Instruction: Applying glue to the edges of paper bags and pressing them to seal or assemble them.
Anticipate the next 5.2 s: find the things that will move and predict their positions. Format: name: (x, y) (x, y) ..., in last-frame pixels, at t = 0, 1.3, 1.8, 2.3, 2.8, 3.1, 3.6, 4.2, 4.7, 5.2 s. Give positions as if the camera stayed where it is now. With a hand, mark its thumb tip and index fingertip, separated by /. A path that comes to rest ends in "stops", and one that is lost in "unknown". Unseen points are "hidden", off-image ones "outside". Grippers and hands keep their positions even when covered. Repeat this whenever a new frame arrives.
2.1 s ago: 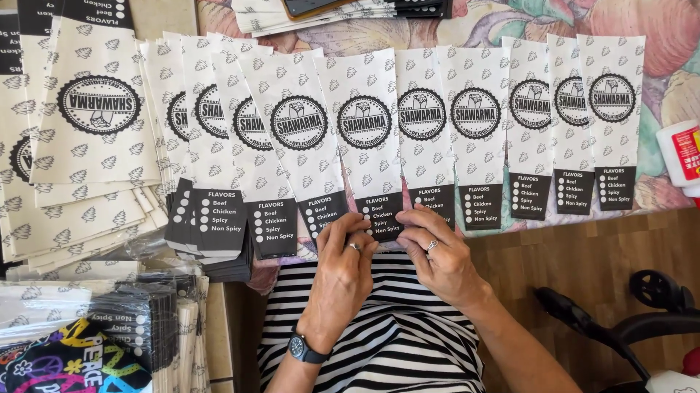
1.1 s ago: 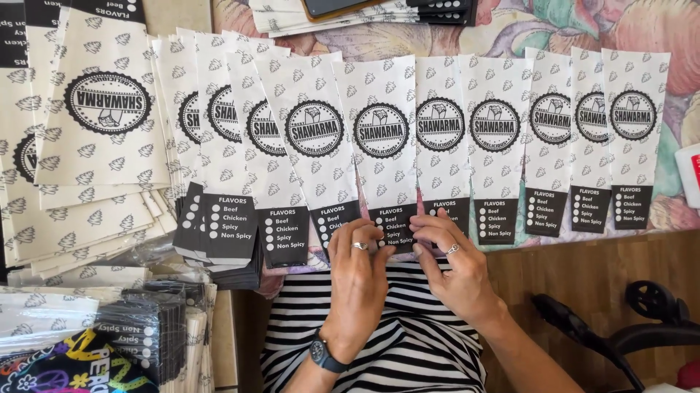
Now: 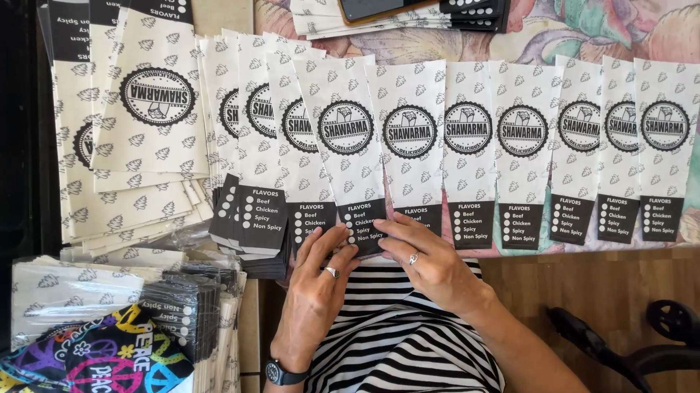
left hand: (355, 261)/(354, 244) (353, 254)/(352, 244) (357, 249)/(352, 256) (348, 243)/(344, 237) (346, 243)/(342, 234) (296, 269)/(299, 252) (298, 262)/(301, 245) (296, 253)/(301, 252) (314, 252)/(286, 236) (292, 246)/(283, 241)
right hand: (385, 254)/(379, 240) (381, 253)/(379, 242) (378, 242)/(382, 242) (380, 239)/(373, 227) (382, 242)/(375, 227) (360, 253)/(351, 243) (328, 258)/(325, 249) (325, 251)/(326, 251) (322, 247)/(324, 249) (313, 249)/(319, 237)

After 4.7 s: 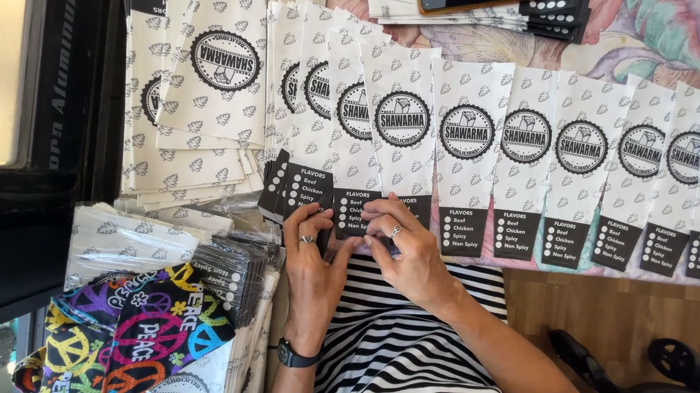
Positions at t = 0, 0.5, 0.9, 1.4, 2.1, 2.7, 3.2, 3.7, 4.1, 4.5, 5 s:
bundle of white shawarma paper bags: (523, 157) (523, 157) (523, 157) (523, 157) (523, 157) (530, 162) (502, 158) (472, 158) (472, 158) (472, 158) (477, 157)
left hand: (356, 238)/(331, 218) (333, 230)/(327, 223) (352, 231)/(326, 218) (352, 233)/(327, 216) (351, 218)/(337, 204) (385, 181)/(356, 153) (456, 202)/(447, 171) (388, 219)/(381, 197) (377, 230)/(374, 218) (377, 213)/(367, 217) (447, 177)/(416, 165)
right hand: (365, 234)/(368, 236) (353, 235)/(364, 224) (369, 234)/(364, 223) (367, 233)/(361, 221) (589, 215)/(636, 195) (640, 195)/outside (497, 192)/(571, 153) (559, 220)/(580, 197) (584, 237)/(595, 220) (579, 224)/(585, 235) (495, 185)/(553, 159)

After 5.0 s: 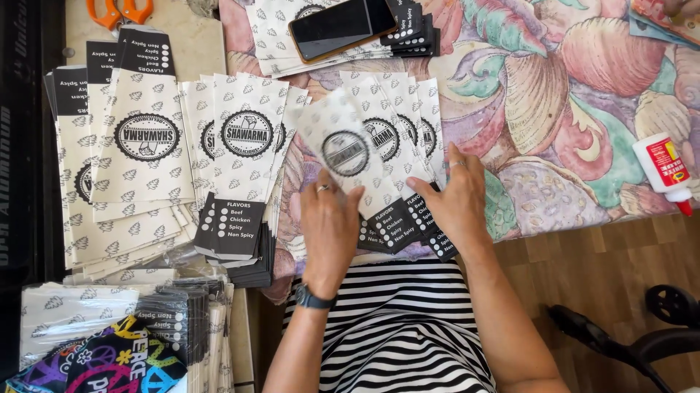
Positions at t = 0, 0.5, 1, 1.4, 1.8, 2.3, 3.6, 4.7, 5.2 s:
bundle of white shawarma paper bags: (383, 162) (383, 165) (367, 159) (340, 146) (325, 177) (392, 205) (283, 99) (366, 166) (367, 174)
left hand: (363, 184)/(338, 181) (391, 183)/(345, 146) (370, 164)/(303, 144) (347, 178)/(335, 157) (345, 212)/(364, 155) (232, 205)/(289, 178) (313, 175)/(309, 164) (317, 196)/(279, 165) (331, 202)/(303, 163)
right hand: (411, 181)/(452, 148) (390, 165)/(421, 150) (393, 200)/(411, 150) (402, 246)/(401, 176) (436, 216)/(412, 187) (485, 205)/(462, 198) (325, 126)/(300, 111) (453, 153)/(449, 129) (480, 142)/(464, 114)

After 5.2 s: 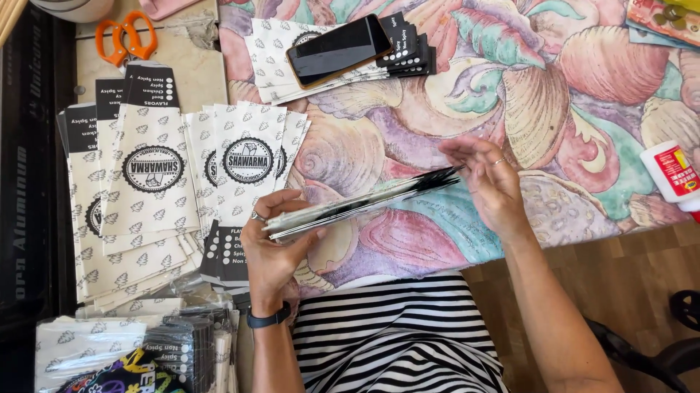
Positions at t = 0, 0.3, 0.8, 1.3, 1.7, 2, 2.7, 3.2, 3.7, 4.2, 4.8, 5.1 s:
bundle of white shawarma paper bags: (363, 204) (360, 199) (360, 203) (362, 213) (361, 215) (362, 213) (367, 232) (365, 239) (372, 251) (376, 336) (330, 348) (445, 333)
left hand: (329, 232)/(300, 195) (323, 231)/(289, 195) (320, 246)/(293, 226) (333, 240)/(307, 217) (329, 241)/(303, 217) (328, 236)/(306, 216) (318, 251)/(309, 241) (323, 251)/(309, 234) (324, 263)/(309, 246) (557, 371)/(519, 352) (462, 343)/(445, 350) (467, 344)/(459, 319)
right hand: (477, 166)/(460, 138) (459, 175)/(461, 164) (461, 174)/(461, 173) (462, 176)/(461, 173) (471, 181)/(467, 172) (476, 179)/(434, 151) (514, 234)/(445, 193) (436, 237)/(455, 181) (471, 241)/(473, 234) (521, 354)/(547, 327) (500, 389)/(488, 300) (462, 328)/(469, 322)

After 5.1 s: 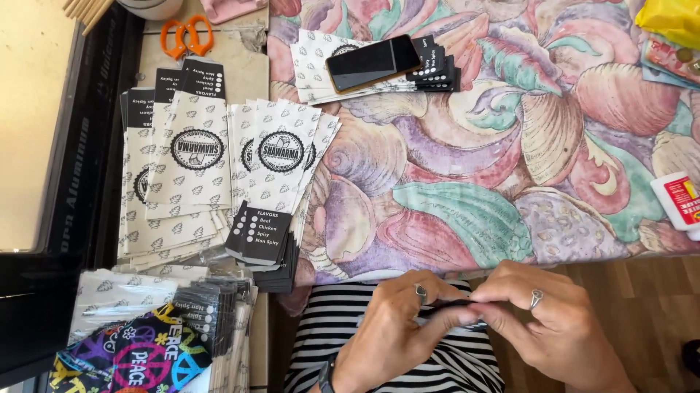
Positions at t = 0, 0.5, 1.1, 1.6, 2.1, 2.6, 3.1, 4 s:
bundle of white shawarma paper bags: (454, 310) (463, 287) (404, 233) (403, 230) (416, 237) (396, 285) (440, 268) (377, 188)
left hand: (475, 318)/(469, 299) (475, 305)/(458, 277) (360, 243)/(341, 212) (359, 236)/(346, 217) (361, 242)/(339, 217) (565, 335)/(524, 331) (517, 292)/(481, 260) (329, 203)/(328, 189)
right hand: (471, 307)/(478, 303) (470, 302)/(467, 263) (459, 228)/(477, 194) (479, 228)/(487, 218) (528, 230)/(545, 216) (540, 338)/(561, 305) (498, 287)/(500, 254) (466, 139)/(465, 114)

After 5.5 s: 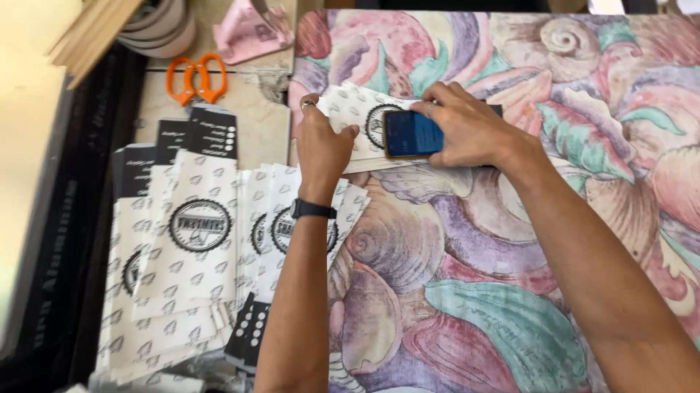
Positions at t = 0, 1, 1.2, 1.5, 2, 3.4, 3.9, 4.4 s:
bundle of white shawarma paper bags: (377, 129) (398, 128) stops
fanned pile of shawarma paper bags: (279, 249) (326, 265) (349, 267) (373, 274) (395, 279) (390, 290) stops
white shawarma paper bag: hidden (343, 263) (385, 264) (411, 270) (455, 276) (484, 287) stops
white shawarma paper bag: hidden hidden hidden hidden (414, 275) (413, 272) (413, 272) (432, 273)
left hand: (355, 130)/(316, 101) (317, 325)/(285, 297) (369, 329)/(334, 298) (385, 345)/(374, 307) (414, 361)/(412, 324) (473, 384)/(488, 379) (451, 378)/(467, 365) (424, 366)/(446, 329)
right hand: (438, 164)/(418, 114) (340, 360)/(316, 322) (385, 345)/(365, 319) (405, 369)/(396, 328) (453, 379)/(450, 350) outside/(506, 386) (484, 391)/(487, 374) (487, 389)/(490, 372)

